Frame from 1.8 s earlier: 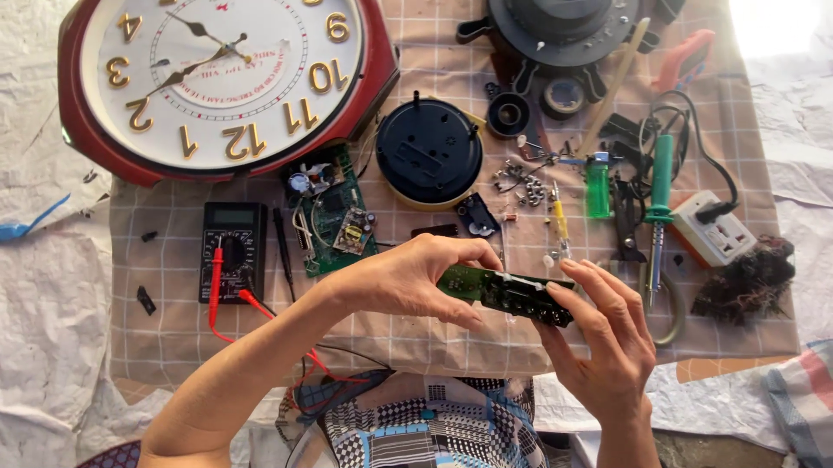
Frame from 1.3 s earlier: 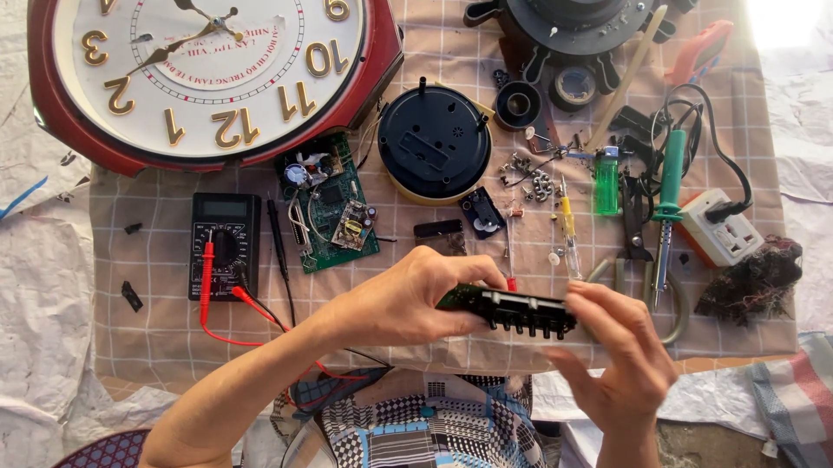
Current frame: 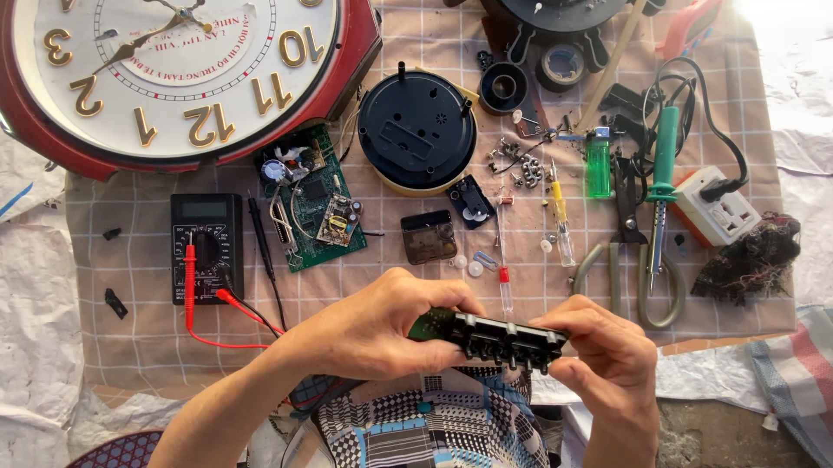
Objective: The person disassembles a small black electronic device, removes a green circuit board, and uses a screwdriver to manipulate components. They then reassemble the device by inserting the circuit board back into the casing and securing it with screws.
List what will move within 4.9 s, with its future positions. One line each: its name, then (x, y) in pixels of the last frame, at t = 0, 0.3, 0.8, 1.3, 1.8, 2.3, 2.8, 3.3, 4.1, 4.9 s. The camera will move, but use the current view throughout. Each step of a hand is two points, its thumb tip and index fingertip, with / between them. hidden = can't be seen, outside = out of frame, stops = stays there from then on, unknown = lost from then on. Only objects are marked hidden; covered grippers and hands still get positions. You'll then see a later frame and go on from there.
narrow green and brown circuit board: (471, 330) (470, 324) (512, 272) (448, 267) (439, 275) (400, 288) (343, 277) (348, 280) (401, 286) (366, 285)
black plastic button strip: (509, 343) (506, 337) (525, 289) (450, 284) hidden hidden hidden hidden hidden hidden
left hand: (451, 349)/(478, 337) (459, 348)/(478, 333) (451, 262)/(441, 217) (436, 248)/(428, 203) (418, 252)/(436, 201) (383, 274)/(389, 226) (323, 260)/(332, 222) (325, 260)/(334, 223) (379, 280)/(403, 208) (328, 260)/(361, 194)
right hand: (555, 365)/(534, 326) (549, 341)/(537, 327) (565, 307)/(571, 296) (468, 311)/(477, 305) (454, 321)/(455, 316) (417, 345)/(426, 325) (574, 264)/(579, 261) (602, 246)/(601, 241) (511, 180)/(518, 175) (525, 176)/(529, 175)

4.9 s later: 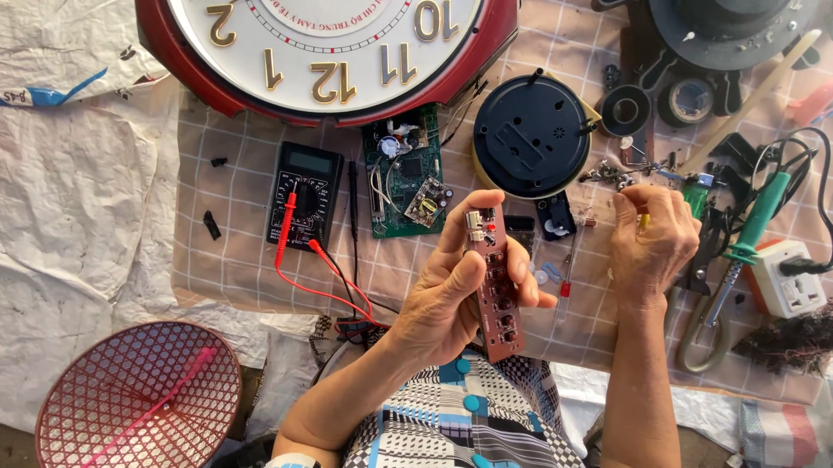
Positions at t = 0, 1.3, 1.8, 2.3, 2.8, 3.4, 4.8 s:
narrow green and brown circuit board: (495, 283) (501, 271) (532, 286) (600, 276) (595, 276) (620, 219) (601, 280)
black plastic button strip: hidden hidden (520, 271) (587, 268) (583, 260) hidden hidden
small silver screw: hidden (673, 223) (650, 250) (638, 265) (640, 271) hidden hidden
left hand: (476, 257)/(500, 197) (493, 241)/(495, 195) (567, 269)/(551, 211) (650, 277)/(639, 218) (642, 270)/(638, 209) (633, 235)/(664, 191) (596, 236)/(646, 198)
right hand: (620, 197)/(626, 199) (685, 216)/(670, 213) (677, 244)/(661, 242) (657, 264)/(652, 265) (652, 266)/(639, 265) (714, 264)/(709, 267) (599, 351)/(611, 313)

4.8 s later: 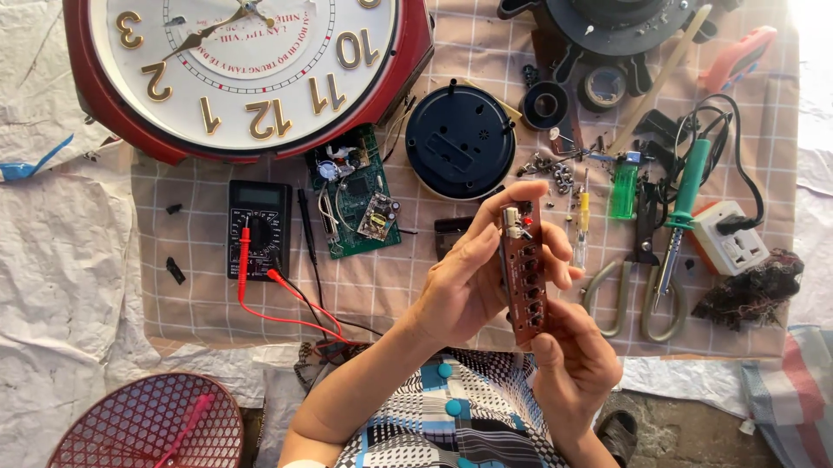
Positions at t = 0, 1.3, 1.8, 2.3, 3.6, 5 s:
narrow green and brown circuit board: (525, 272) (530, 285) (516, 291) (488, 284) (460, 282) (457, 326)
left hand: (499, 233)/(542, 191) (513, 253)/(541, 190) (498, 255)/(558, 216) (499, 272)/(493, 220) (445, 267)/(436, 199) (455, 328)/(504, 275)
right hand: (540, 339)/(551, 301) (550, 349)/(556, 323) (523, 357)/(536, 336) (532, 334)/(515, 343) (506, 324)/(509, 325) (556, 278)/(531, 265)

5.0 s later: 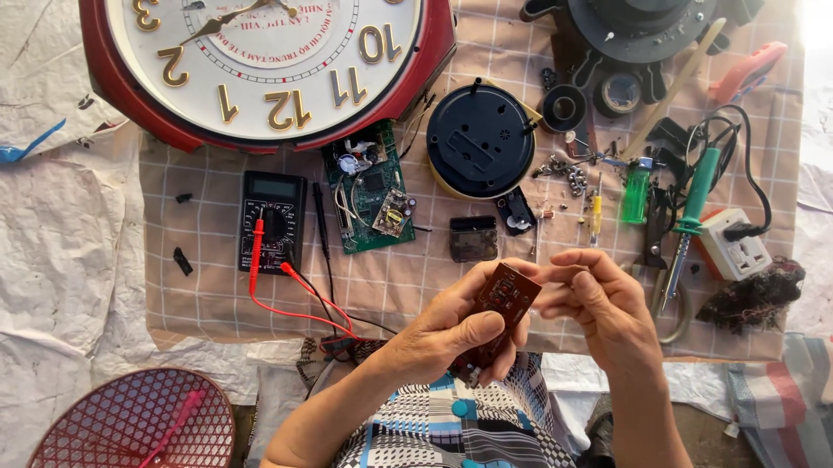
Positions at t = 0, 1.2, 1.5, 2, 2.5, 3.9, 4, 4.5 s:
narrow green and brown circuit board: (495, 319) (494, 318) (491, 315) (490, 320) (496, 325) (498, 321) (500, 321) (473, 313)
black plastic button strip: hidden hidden hidden hidden hidden (484, 315) (486, 315) (463, 306)
small silver screw: hidden hidden (558, 291) (540, 309) (542, 293) (521, 308) (526, 310) (496, 301)
left hand: (497, 319)/(538, 269) (504, 320)/(513, 281) (500, 315)/(509, 273) (500, 322)/(506, 274) (500, 328)/(519, 292) (504, 334)/(507, 288) (503, 333)/(506, 289) (484, 325)/(488, 283)
right hand: (581, 275)/(555, 262) (552, 293)/(548, 284) (562, 300)/(565, 283) (543, 312)/(552, 303) (539, 299)/(555, 289) (517, 312)/(534, 307) (515, 321)/(544, 307) (493, 304)/(506, 303)

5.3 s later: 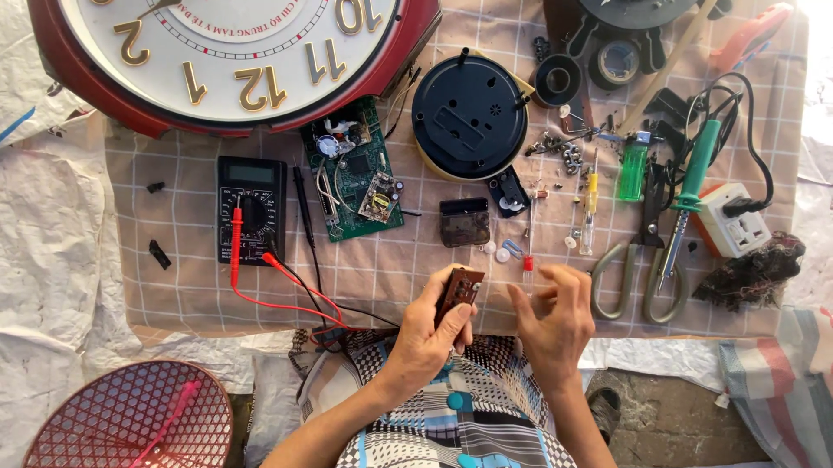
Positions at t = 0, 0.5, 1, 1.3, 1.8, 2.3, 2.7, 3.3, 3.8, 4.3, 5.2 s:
narrow green and brown circuit board: (457, 309) (447, 284) (442, 270) (437, 270) (453, 272) (449, 258) (441, 256) (470, 285) (451, 286) (436, 283) (481, 296)
black plastic button strip: hidden hidden (430, 268) (425, 269) (448, 275) (443, 264) (435, 264) (440, 281) (443, 294) (429, 287) hidden
screwdriver with red and clear handle: (527, 261) (570, 292) (542, 313) (531, 311) (543, 308) (532, 294) (518, 286) (517, 311) (536, 323) (501, 321) (540, 336)
small silver screw: (474, 286) (466, 258) (465, 255) (456, 254) (468, 261) (462, 252) (453, 251) (457, 268) (460, 280) (447, 278) (502, 277)
left hand: (470, 305)/(474, 273) (460, 281)/(458, 245) (450, 280)/(444, 239) (448, 278)/(441, 240) (459, 287)/(452, 245) (450, 275)/(442, 238) (441, 272)/(433, 236) (456, 294)/(461, 267) (451, 302)/(451, 265) (435, 299)/(433, 261) (493, 294)/(501, 264)
right hand: (512, 285)/(542, 272) (580, 303)/(568, 296) (540, 320)/(558, 311) (530, 315)/(545, 310) (544, 310)/(554, 306) (524, 290)/(543, 289) (503, 293)/(517, 284) (523, 292)/(513, 323) (521, 319)/(532, 316) (490, 325)/(505, 318) (541, 321)/(522, 343)

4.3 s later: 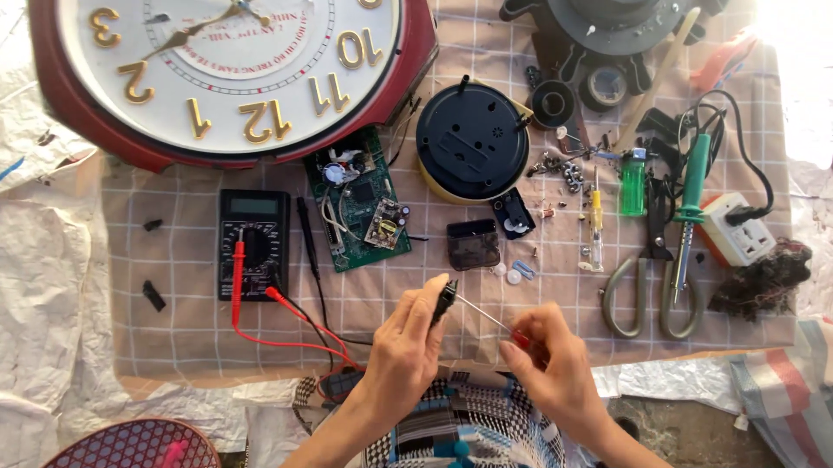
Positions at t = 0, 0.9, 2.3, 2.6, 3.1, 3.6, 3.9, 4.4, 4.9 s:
narrow green and brown circuit board: (445, 300) (493, 311) (523, 320) (524, 322) (510, 309) (504, 307) (528, 305) (517, 299) (512, 292)
black plastic button strip: (439, 306) hidden (514, 326) (498, 323) (503, 316) (500, 311) (498, 308) (487, 303) (502, 302)
screwdriver with red and clear handle: (517, 337) (553, 356) (569, 325) (554, 309) (549, 299) (543, 289) (540, 282) (540, 282) (538, 297)
small silver screw: (457, 295) (513, 290) hidden hidden hidden (525, 278) hidden hidden hidden
left hand: (445, 318)/(441, 277) (507, 308)/(510, 277) (526, 336)/(528, 294) (524, 334)/(535, 304) (516, 328)/(515, 285) (502, 291)/(515, 262) (521, 324)/(531, 287) (515, 315)/(520, 281) (515, 310)/(514, 271)
right hand: (503, 345)/(518, 336) (556, 337)/(538, 363) (529, 317)/(524, 311) (525, 311)/(524, 311) (516, 308)/(516, 312) (566, 290)/(551, 302) (533, 284)/(523, 298) (525, 287)/(512, 285) (520, 288)/(524, 289)

